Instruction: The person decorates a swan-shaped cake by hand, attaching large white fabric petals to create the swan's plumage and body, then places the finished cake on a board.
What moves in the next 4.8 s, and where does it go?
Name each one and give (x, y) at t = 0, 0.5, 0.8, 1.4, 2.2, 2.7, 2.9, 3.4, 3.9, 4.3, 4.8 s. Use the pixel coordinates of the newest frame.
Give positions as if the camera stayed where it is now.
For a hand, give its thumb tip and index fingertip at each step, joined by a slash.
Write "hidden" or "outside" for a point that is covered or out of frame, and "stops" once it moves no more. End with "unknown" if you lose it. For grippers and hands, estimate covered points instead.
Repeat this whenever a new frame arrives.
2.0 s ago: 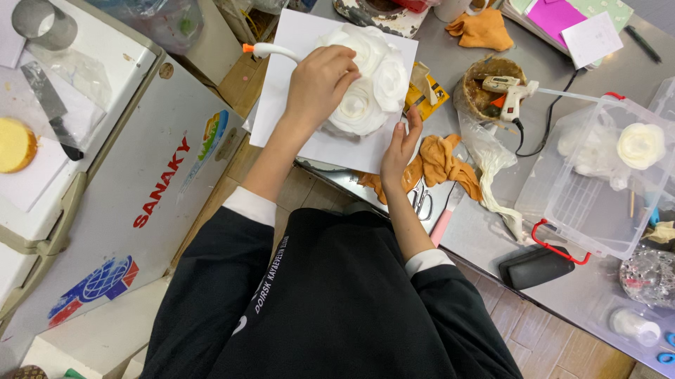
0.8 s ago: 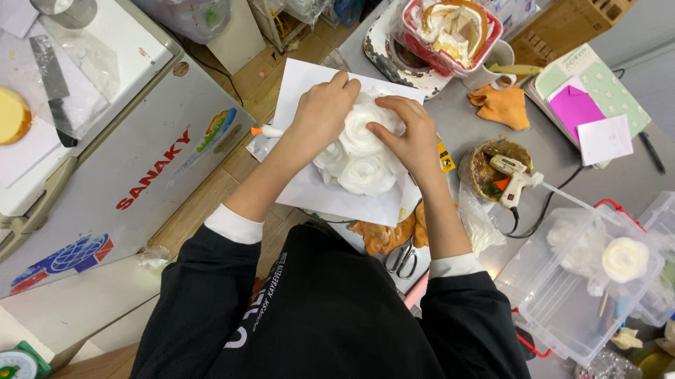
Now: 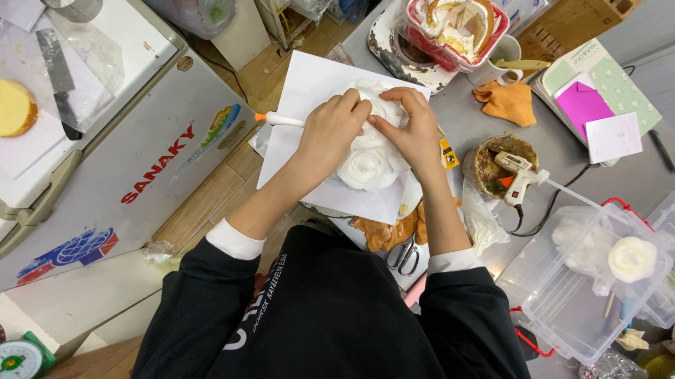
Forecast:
white swan cake on square board: (361, 142) (363, 136) (363, 137) (362, 139) (355, 137) (369, 124) stops
left hand: (359, 128)/(362, 115) (367, 144)/(374, 101) (366, 143)/(375, 116) (366, 138)/(371, 107) (314, 153)/(320, 135) (344, 173)/(325, 163) (346, 168)/(329, 160) (331, 158)/(320, 140) (319, 147)/(312, 134) (325, 148)/(318, 140) (322, 147)/(320, 136)
right hand: (371, 119)/(385, 98) (393, 110)/(395, 89) (397, 106)/(384, 97) (406, 115)/(384, 95) (409, 139)/(418, 106) (412, 172)/(431, 143) (412, 175)/(432, 144) (410, 174)/(428, 144) stops

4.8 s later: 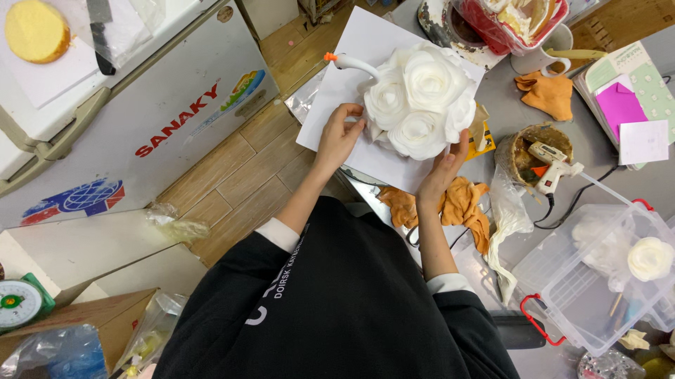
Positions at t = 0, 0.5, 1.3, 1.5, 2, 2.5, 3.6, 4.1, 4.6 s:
white swan cake on square board: (412, 102) (414, 104) (416, 106) (411, 104) (391, 94) (333, 75) (308, 75) (327, 71) (317, 57)
left hand: (364, 121)/(363, 110) (369, 124)/(365, 112) (383, 122)/(391, 97) (386, 125)/(393, 92) (336, 178)/(334, 152) (354, 211)/(353, 177) (341, 189)/(332, 145) (331, 192)/(325, 150) (311, 172)/(291, 130)
right hand: (452, 155)/(467, 130) (451, 156)/(466, 131) (451, 158)/(469, 135) (449, 157)/(465, 132) (445, 187)/(467, 174) (353, 230)/(363, 216) (347, 289)/(352, 276) stops

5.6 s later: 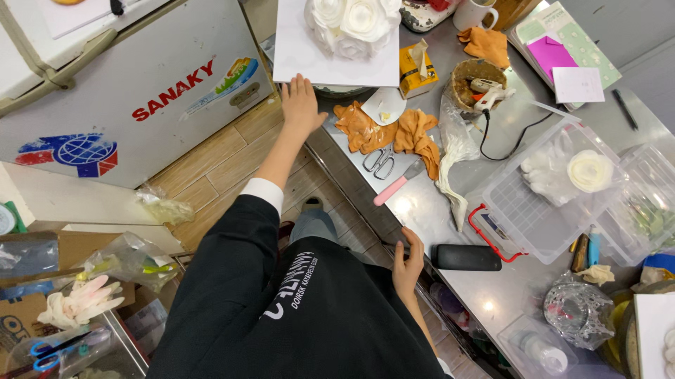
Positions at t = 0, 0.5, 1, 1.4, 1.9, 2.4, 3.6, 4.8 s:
white swan cake on square board: (348, 26) (361, 26) (369, 27) stops
clear plastic bag of white petals: (546, 173) (546, 173) (546, 173) (546, 173) (546, 173) (546, 173) (546, 173) (543, 270)
loose white rose: (590, 171) (590, 171) (590, 171) (590, 171) (590, 171) (590, 171) (607, 185) (580, 224)
left hand: (325, 116)/(305, 73) outside (325, 150)/(325, 134) (323, 174)/(331, 158) (352, 182)/(365, 168) (423, 217)/(432, 208) (468, 220)/(474, 193) (526, 230)/(516, 224)
right hand: (400, 241)/(403, 230) (410, 217)/(412, 209) (397, 145)/(394, 126) (406, 186)/(413, 159) (517, 233)/(522, 228) (544, 211)/(540, 213) (570, 192)/(620, 179) (608, 283)/(617, 286)

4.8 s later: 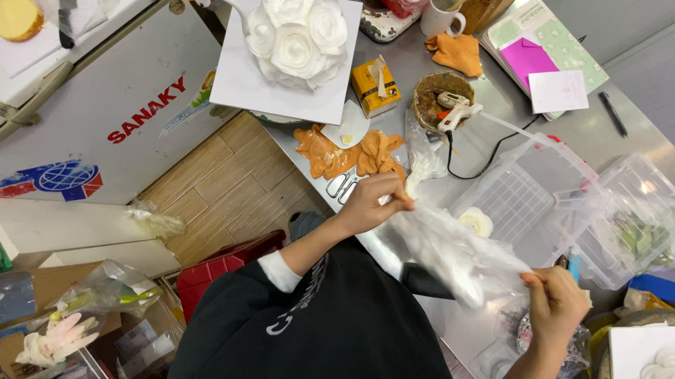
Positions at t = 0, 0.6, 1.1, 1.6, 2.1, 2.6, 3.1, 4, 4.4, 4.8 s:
clear plastic bag of white petals: (460, 256) (396, 240) (517, 230) (458, 189) (461, 214) (458, 223) (387, 229) (413, 307) (434, 331) outside
left hand: (418, 217)/(411, 211) (373, 216)/(369, 217) (441, 173)/(437, 161) (416, 187)/(432, 178) (401, 218)/(423, 180) (406, 242)/(417, 211) (353, 186)/(366, 185) (373, 210)/(395, 261) (401, 249)/(399, 259) outside
right hand: (523, 267)/(532, 270) (426, 294)/(434, 288) (627, 270)/(643, 269) (458, 204)/(486, 172) (485, 249)/(522, 231) (487, 228)/(491, 227) (438, 265)/(437, 267) outside/(501, 377) outside outside

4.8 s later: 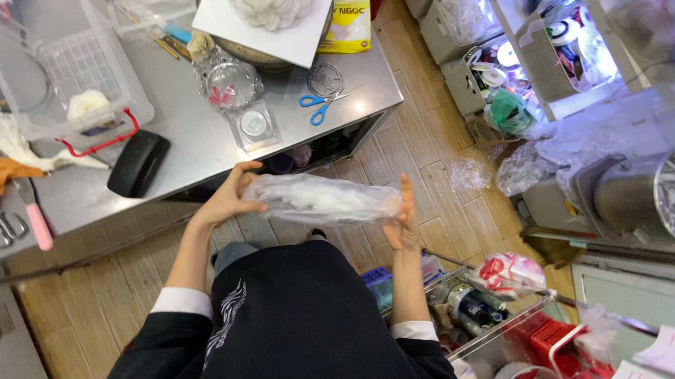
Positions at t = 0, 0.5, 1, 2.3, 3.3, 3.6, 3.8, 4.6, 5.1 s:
clear plastic bag of white petals: (322, 199) (317, 210) (217, 241) (108, 11) (66, 37) stops
left hand: (263, 211)/(259, 172) (264, 217)/(272, 190) (191, 292)/(137, 263) outside outside outside outside outside outside
right hand: (400, 219)/(402, 177) (370, 192)/(365, 197) (234, 234)/(196, 203) (19, 48)/(7, 28) outside outside outside outside (52, 40)/(50, 35)

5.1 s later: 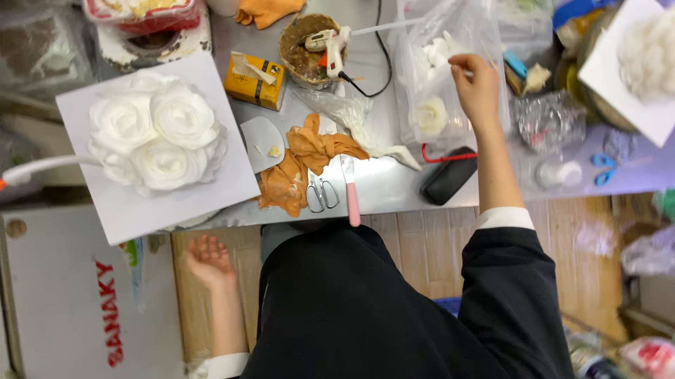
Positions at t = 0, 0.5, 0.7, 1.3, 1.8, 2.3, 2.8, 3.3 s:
single white petal: hidden (428, 43) (422, 43) (437, 42) (345, 182) (250, 236) (253, 247) (380, 224)
left hand: (181, 253)/(192, 240) (226, 271)/(228, 260) (229, 265)/(229, 256) (271, 226)/(268, 219) (344, 196)/(337, 175) (234, 243)/(230, 233) (244, 274)/(239, 242) (372, 226)/(384, 202)
right hand: (455, 68)/(454, 61) (425, 58)/(438, 39) (421, 52)/(429, 40) (438, 45)/(433, 46) (353, 193)/(341, 178) (260, 236)/(260, 226) (261, 251)/(268, 247) (399, 227)/(386, 228)

